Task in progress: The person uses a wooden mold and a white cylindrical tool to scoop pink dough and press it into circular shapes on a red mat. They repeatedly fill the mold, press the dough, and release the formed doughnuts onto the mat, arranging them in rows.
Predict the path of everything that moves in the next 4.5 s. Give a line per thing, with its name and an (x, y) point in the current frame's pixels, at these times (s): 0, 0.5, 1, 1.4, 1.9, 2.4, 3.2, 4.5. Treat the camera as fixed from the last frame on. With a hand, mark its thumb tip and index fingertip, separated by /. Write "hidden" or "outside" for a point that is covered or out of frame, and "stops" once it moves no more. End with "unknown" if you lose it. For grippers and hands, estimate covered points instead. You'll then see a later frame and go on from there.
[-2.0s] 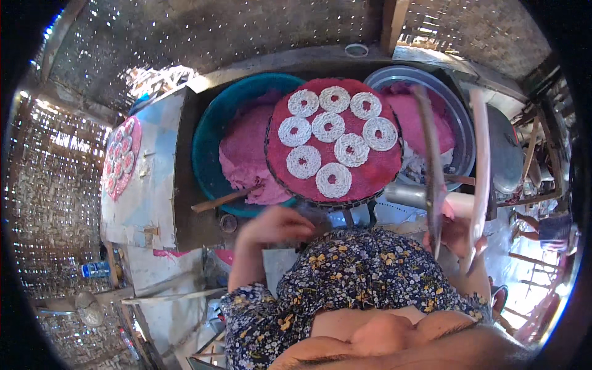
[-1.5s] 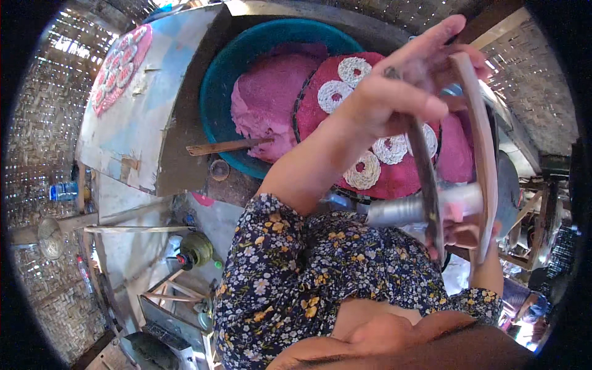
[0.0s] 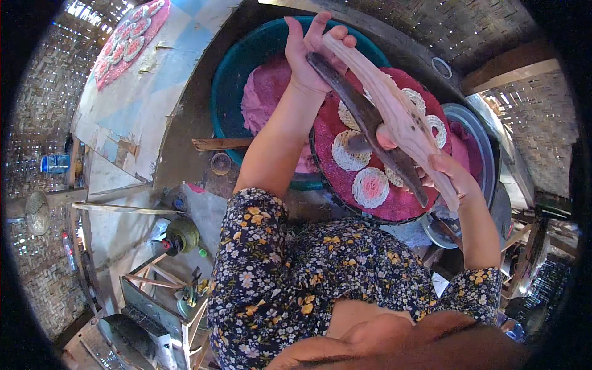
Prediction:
pale wooden dough press: (388, 125) (390, 104) (390, 81) (390, 70) (407, 60) (418, 62) (443, 93) (434, 105)
left hand: (280, 20)/(324, 13) outside outside outside outside outside outside/(404, 5) outside
right hand: (433, 160)/(409, 152) (442, 146)/(416, 144) (433, 102)/(411, 118) (438, 97)/(412, 109) (446, 81)/(427, 98) (452, 90)/(431, 103) (471, 114)/(455, 131) (463, 143)/(438, 151)

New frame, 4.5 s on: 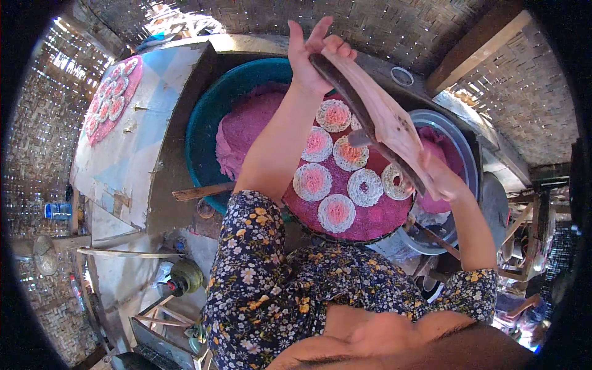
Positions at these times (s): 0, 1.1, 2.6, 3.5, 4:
pale wooden dough press: (381, 120) (425, 161) (422, 131) (427, 264) (405, 271)
left hand: (286, 24)/(330, 18) (359, 49)/(394, 57) (344, 50)/(373, 54) (391, 194)/(396, 149) (393, 183)/(397, 137)
right hand: (422, 150)/(402, 163) (455, 182)/(436, 200) (443, 149)/(439, 167) (405, 288)/(421, 274) (385, 297)/(398, 292)

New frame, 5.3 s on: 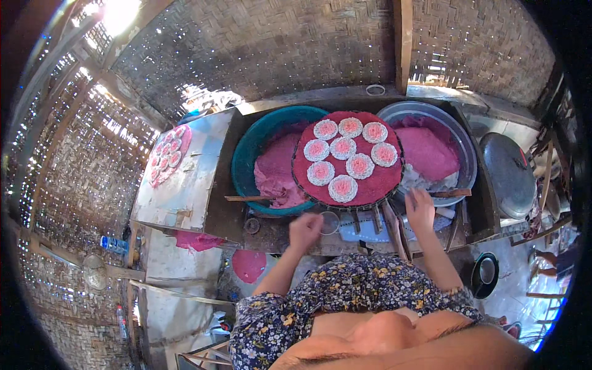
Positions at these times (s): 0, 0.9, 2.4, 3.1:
red mat with dough rounds: (348, 158) (353, 156) (356, 161) (365, 150)
left hand: (321, 220)/(317, 217) (321, 130)/(315, 120) (323, 128)/(318, 130) (330, 111)/(329, 110)
right hand: (406, 198)/(413, 189) (402, 178)/(410, 176) (406, 175)/(410, 168) (418, 155)/(419, 140)

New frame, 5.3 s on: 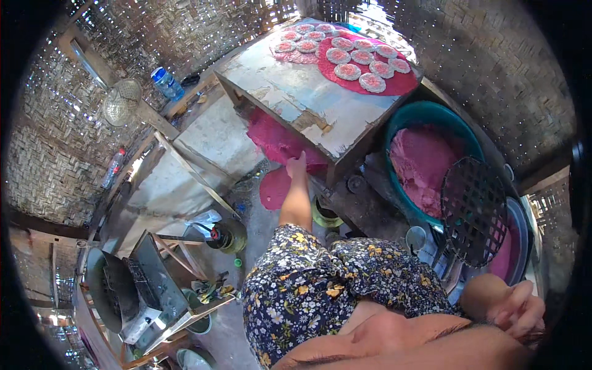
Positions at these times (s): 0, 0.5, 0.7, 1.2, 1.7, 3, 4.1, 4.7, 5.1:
purple-pink mesh mat: hidden (283, 135) (272, 156) (348, 122) (490, 197) (484, 198) hidden hidden (499, 159)
bright pink mesh mat: hidden hidden hidden (268, 172) (261, 253) (314, 296) (314, 296) (318, 277) (322, 253)
left hand: (298, 153)/(291, 158) (272, 140)/(281, 138) (226, 167)/(231, 147) (379, 133)/(386, 110) (288, 239)/(282, 233) (310, 306)/(307, 303) (341, 302)/(336, 300) (322, 291)/(322, 292) (297, 251)/(292, 248)
right hand: (520, 350)/(518, 342) (506, 333)/(511, 290) (503, 307)/(491, 265) (399, 165)/(418, 126) (510, 231)/(512, 225) (510, 222)/(521, 212) unknown

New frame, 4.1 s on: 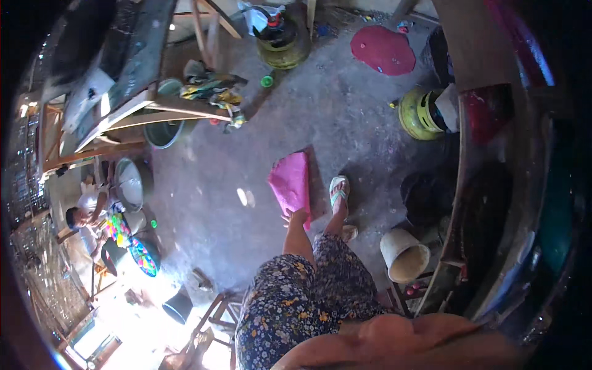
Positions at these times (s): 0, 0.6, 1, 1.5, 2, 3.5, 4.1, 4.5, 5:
bright pink mesh mat: (291, 185) (308, 171) (360, 150) hidden hidden hidden hidden hidden hidden
weathered gray wooden dough press: (460, 254) (460, 254) (460, 254) (460, 254) (460, 254) (469, 239) (446, 287) (409, 315) (442, 363)
white ring mold: (528, 327) (528, 327) (528, 327) (528, 327) (528, 327) hidden (517, 235) (546, 276) hidden
left hand: (307, 214)/(303, 207) (298, 186)/(297, 187) (310, 117)/(307, 108) unknown

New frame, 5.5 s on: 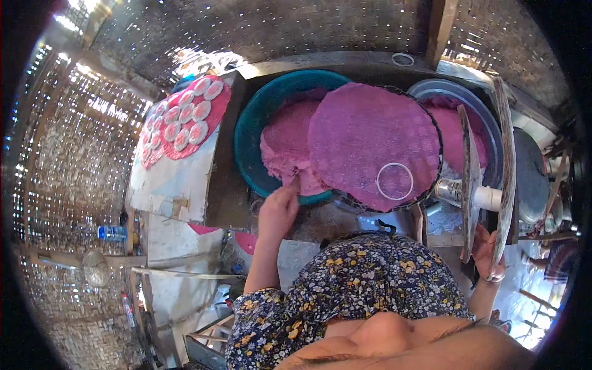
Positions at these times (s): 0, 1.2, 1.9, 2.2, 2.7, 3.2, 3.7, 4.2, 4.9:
weathered gray wooden dough press: (487, 185) (434, 166) (420, 160) (405, 163) (406, 150) (404, 169) (405, 119) (265, 174) (245, 189)
white ring mold: (395, 181) (395, 181) (395, 181) (395, 181) (395, 181) (395, 181) (395, 181) (397, 187) (360, 172)
wooden spatula: (295, 183) (263, 184) (263, 184) (263, 184) (263, 184) (263, 184) (263, 184) hidden hidden
left hand: (294, 198)/(292, 188) (403, 116)/(396, 28) (343, 97)/(372, 98) (326, 103)/(356, 103) (333, 90)/(358, 94) (334, 108)/(358, 117) (362, 119)/(372, 99) (301, 154)/(287, 137) (276, 164)/(265, 152)
right hand: (492, 271)/(492, 234) (484, 211)/(424, 209) (467, 173)/(443, 193) (454, 179)/(433, 198) (447, 165)/(435, 179) (445, 191)/(430, 187) (431, 157)/(426, 143) (416, 178)/(422, 178) (376, 159)/(381, 159)

